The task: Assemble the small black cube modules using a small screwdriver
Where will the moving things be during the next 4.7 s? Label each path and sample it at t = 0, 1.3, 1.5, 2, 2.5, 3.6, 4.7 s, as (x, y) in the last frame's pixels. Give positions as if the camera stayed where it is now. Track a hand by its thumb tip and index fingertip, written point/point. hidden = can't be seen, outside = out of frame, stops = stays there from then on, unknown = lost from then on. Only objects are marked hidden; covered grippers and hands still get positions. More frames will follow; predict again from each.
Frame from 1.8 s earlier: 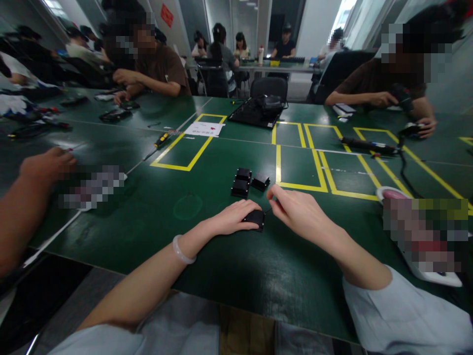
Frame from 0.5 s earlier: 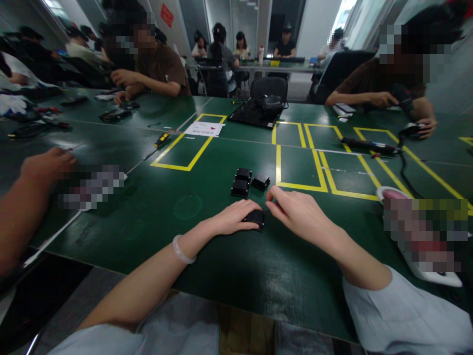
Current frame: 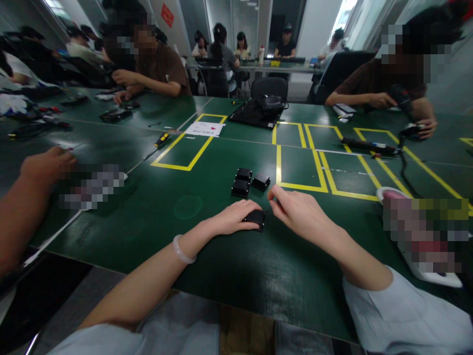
black cube module: (255, 219) (255, 219) (255, 219) (255, 219) (255, 218) (254, 219) (242, 220)
small screwdriver: (272, 203) (272, 203) (272, 203) (272, 202) (272, 202) (272, 201) (253, 199)
left hand: (260, 228)/(263, 214) (260, 227)/(263, 214) (260, 228)/(264, 213) (261, 227)/(263, 213) (261, 227)/(263, 215) (260, 227)/(263, 214) (245, 229)/(252, 214)
right hand: (273, 202)/(270, 201) (267, 204)/(272, 204) (271, 202)/(272, 201) (268, 203)/(272, 202) (274, 203)/(271, 201) (271, 202)/(271, 201) (252, 197)/(253, 197)

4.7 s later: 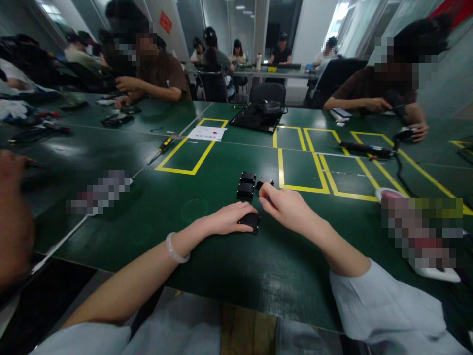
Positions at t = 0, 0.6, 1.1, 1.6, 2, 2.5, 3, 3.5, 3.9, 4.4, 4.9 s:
black cube module: (250, 222) (243, 222) stops
left hand: (254, 231)/(259, 216) (248, 230)/(254, 215) (247, 230)/(250, 217) stops
right hand: (262, 199)/(262, 199) (250, 199)/(254, 199) (257, 202)/(255, 196) stops

